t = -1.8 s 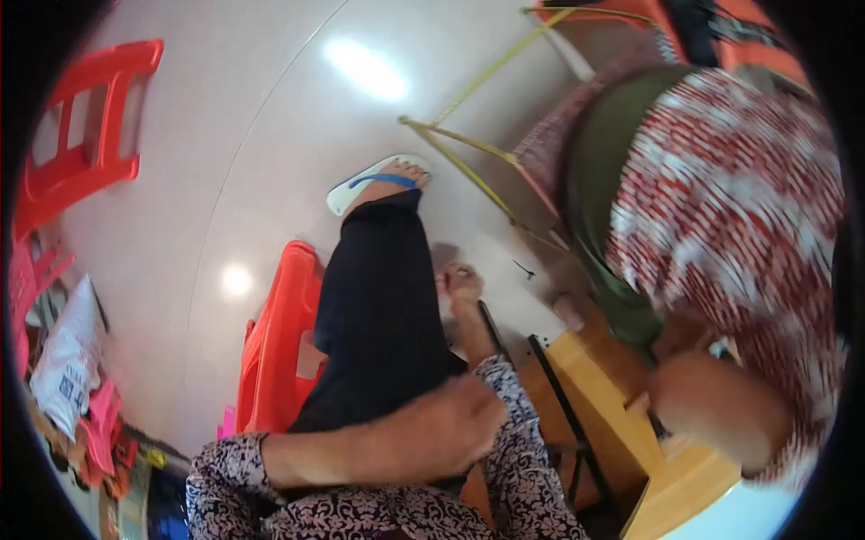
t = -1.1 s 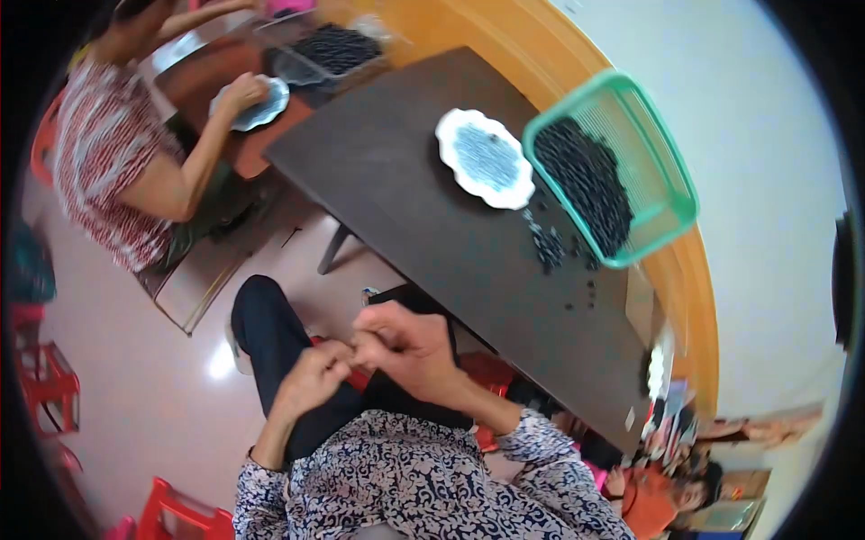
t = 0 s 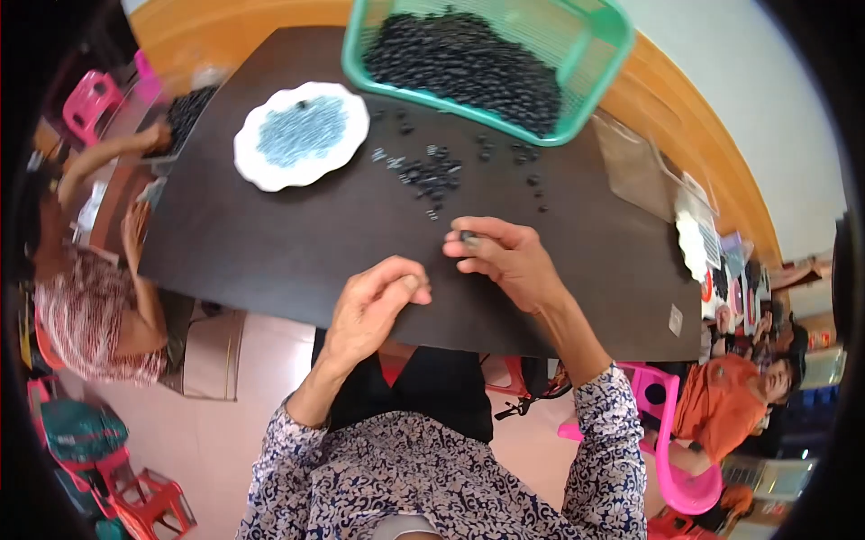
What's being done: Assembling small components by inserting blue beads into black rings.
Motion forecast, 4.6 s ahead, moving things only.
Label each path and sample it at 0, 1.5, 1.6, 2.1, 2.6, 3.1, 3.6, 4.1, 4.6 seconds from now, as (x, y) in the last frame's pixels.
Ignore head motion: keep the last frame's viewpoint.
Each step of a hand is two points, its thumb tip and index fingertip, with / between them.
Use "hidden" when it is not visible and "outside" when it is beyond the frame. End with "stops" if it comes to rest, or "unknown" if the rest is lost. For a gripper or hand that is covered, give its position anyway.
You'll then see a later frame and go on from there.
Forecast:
large black ring: (519, 159) (514, 151) (509, 156) (465, 179) (419, 232) (424, 238) (358, 238) (358, 238) (322, 158)
small black ring: (468, 238) (492, 230) (492, 230) (492, 230) hidden hidden hidden hidden hidden
left hand: (411, 278)/(424, 287) (425, 303)/(428, 298) (424, 304)/(428, 298) (420, 266)/(431, 264) (405, 231)/(426, 233) (406, 238)/(432, 234) (418, 245)/(434, 242) (241, 260)/(222, 240) (309, 255)/(312, 239)
right hand: (470, 238)/(454, 224) (527, 148)/(520, 144) (516, 158)/(512, 148) (470, 193)/(465, 175) (435, 249)/(423, 219) (429, 253)/(419, 225) (436, 239)/(425, 221) (314, 179)/(293, 149) (321, 166)/(316, 156)

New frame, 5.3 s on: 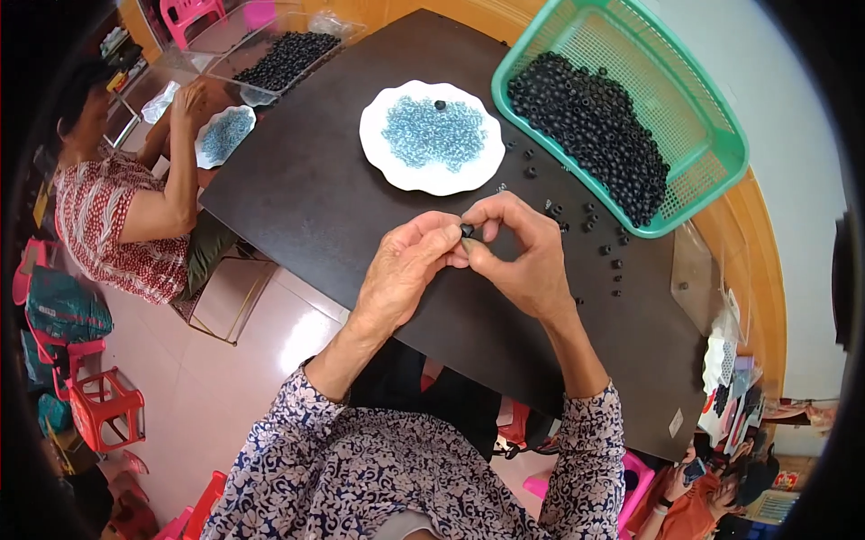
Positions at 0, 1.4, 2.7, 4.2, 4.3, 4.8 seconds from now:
large black ring: (466, 229) (485, 261) (469, 260) (479, 273) (479, 272) (468, 258)
tiny blue bead: hidden hidden hidden (442, 173) (445, 172) (490, 270)
left hand: (448, 222)/(466, 227) (469, 253)/(481, 256) (458, 257)/(470, 257) (464, 268)/(475, 270) (463, 268)/(473, 270) (465, 260)/(474, 260)
right hand: (472, 241)/(474, 220) (497, 258)/(491, 234) (466, 166)/(466, 166) (454, 172)/(449, 165) (456, 172)/(451, 165) (502, 278)/(507, 269)

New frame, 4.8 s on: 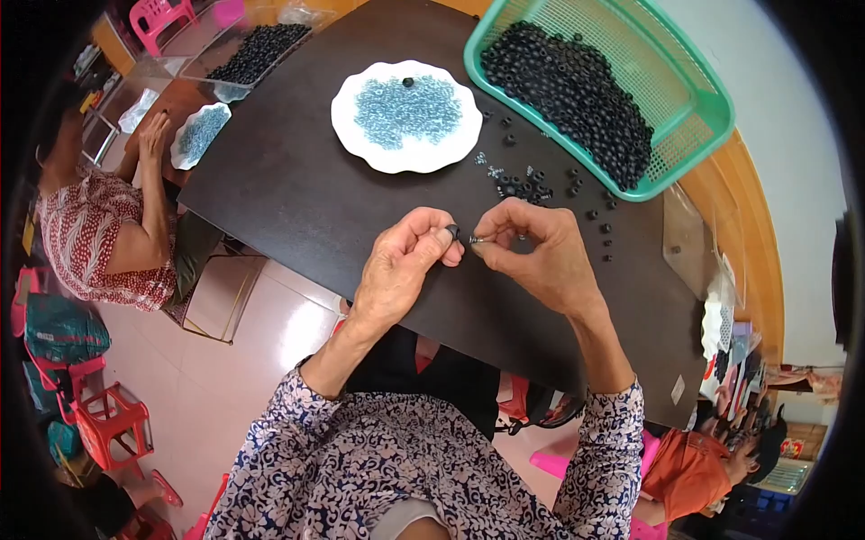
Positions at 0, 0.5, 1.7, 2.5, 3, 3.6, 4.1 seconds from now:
large black ring: (451, 232) (486, 261) (483, 270) (486, 277) (488, 276) (489, 276) (493, 263)
small black ring insert: hidden hidden (496, 212) (496, 212) (496, 212) (492, 213) (501, 257)
tiny blue bead: (473, 240) (492, 265) hidden hidden hidden hidden hidden
left hand: (446, 232)/(456, 232) (483, 258)/(491, 257) (475, 265)/(490, 266) (480, 267)/(490, 275) (480, 269)/(493, 273) (480, 270)/(493, 272) (485, 260)/(495, 257)
right hand: (485, 248)/(490, 238) (500, 275)/(506, 266) (561, 198)/(555, 190) (550, 206)/(538, 201) (512, 221)/(516, 212) (503, 220)/(503, 209) (515, 266)/(519, 253)

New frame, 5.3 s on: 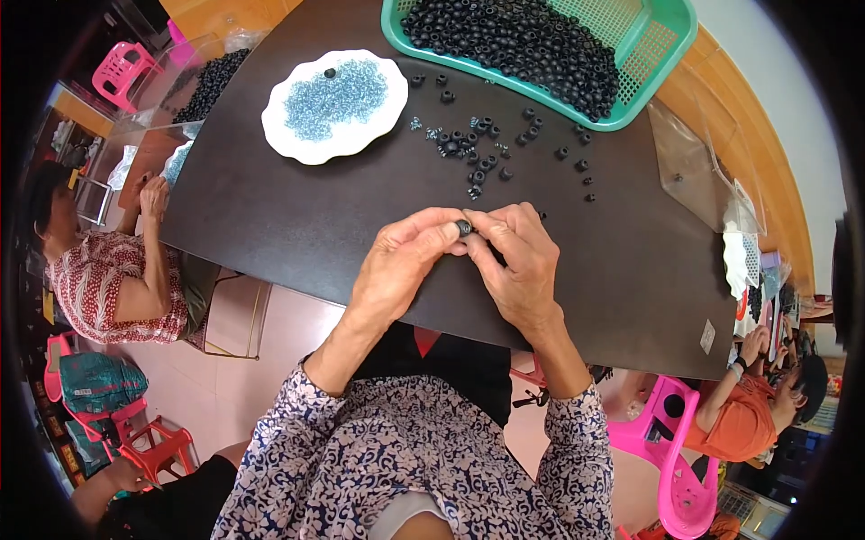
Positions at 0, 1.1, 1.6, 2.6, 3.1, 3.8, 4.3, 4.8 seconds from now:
large black ring: (462, 228) (455, 220) (461, 227) (466, 233) (468, 229) (467, 232) (469, 234) (472, 248)
small black ring insert: (469, 229) (474, 230) (473, 233) (477, 243) (479, 235) (476, 241) (476, 240) (476, 254)
left hand: (452, 230)/(469, 224) (440, 220)/(459, 211) (455, 230)/(460, 219) (453, 234)/(473, 224) (458, 231)/(477, 221) (456, 231)/(473, 232) (463, 234)/(473, 234) (462, 238)/(484, 251)
right hand: (478, 237)/(475, 214) (476, 240)/(481, 226) (478, 244)/(483, 232) (476, 254)/(485, 243) (480, 245)/(485, 233) (477, 251)/(481, 236) (479, 251)/(483, 237) (470, 266)/(470, 226)

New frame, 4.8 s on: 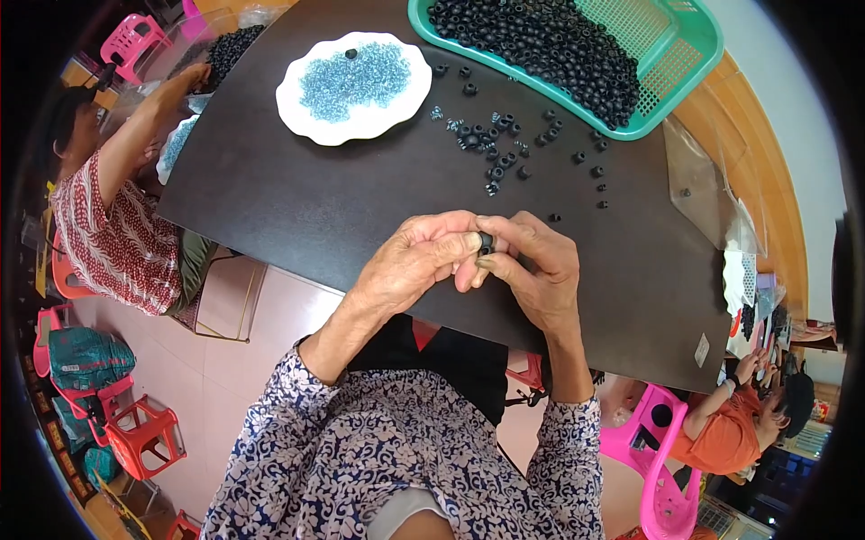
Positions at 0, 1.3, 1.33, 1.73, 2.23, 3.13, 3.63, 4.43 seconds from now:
large black ring: (485, 243) (485, 235) (486, 236) (488, 229) (490, 220) (488, 209) (488, 206) (597, 165)
left hand: (477, 233)/(497, 248) (471, 225)/(495, 239) (472, 226)/(495, 239) (479, 220)/(496, 245) (475, 208)/(491, 230) (471, 204)/(497, 218) (472, 201)/(493, 212) (459, 204)/(486, 234)
right hand: (482, 261)/(485, 220) (484, 244)/(489, 222) (485, 245)/(491, 223) (488, 242)/(490, 220) (495, 235)/(489, 206) (490, 226)/(483, 192) (496, 221)/(487, 189) (598, 178)/(609, 158)

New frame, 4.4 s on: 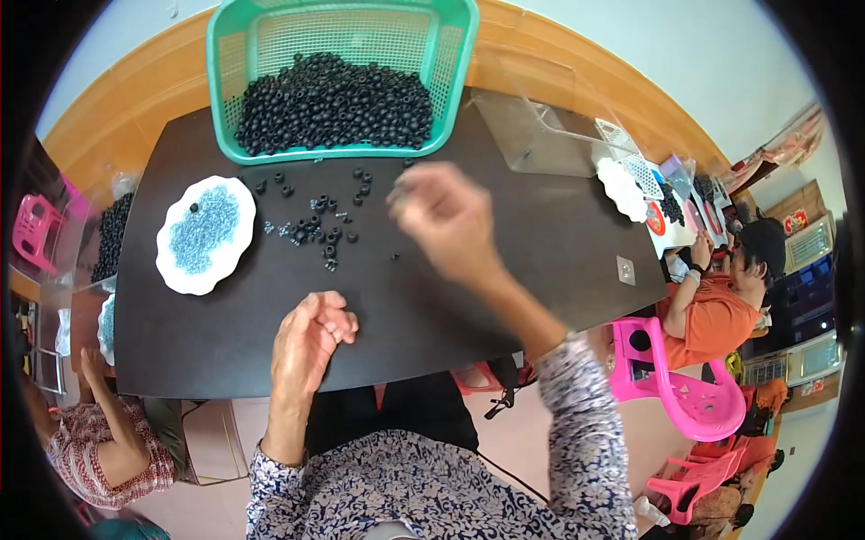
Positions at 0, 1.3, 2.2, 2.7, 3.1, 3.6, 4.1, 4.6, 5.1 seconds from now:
large black ring: (396, 197) hidden (532, 134) stops
clear plastic box: (543, 115) (547, 110) (563, 99) (555, 103) (555, 105) (559, 110) (565, 112) (551, 104) (551, 104)
left hand: (308, 292)/(341, 303) (319, 300)/(337, 305) (484, 178)/(470, 161) (484, 119)/(471, 123) (473, 122)/(463, 123) (477, 131)/(464, 130) (480, 148)/(462, 140) (471, 337)/(469, 332) (407, 344)/(419, 341)
right hand: (407, 205)/(406, 184) (584, 140)/(584, 145) (545, 159)/(557, 162) (539, 160)/(526, 171) (538, 160)/(546, 152) (530, 162)/(533, 152) (528, 162)/(529, 153) (487, 158)/(483, 156) (448, 184)/(441, 181)

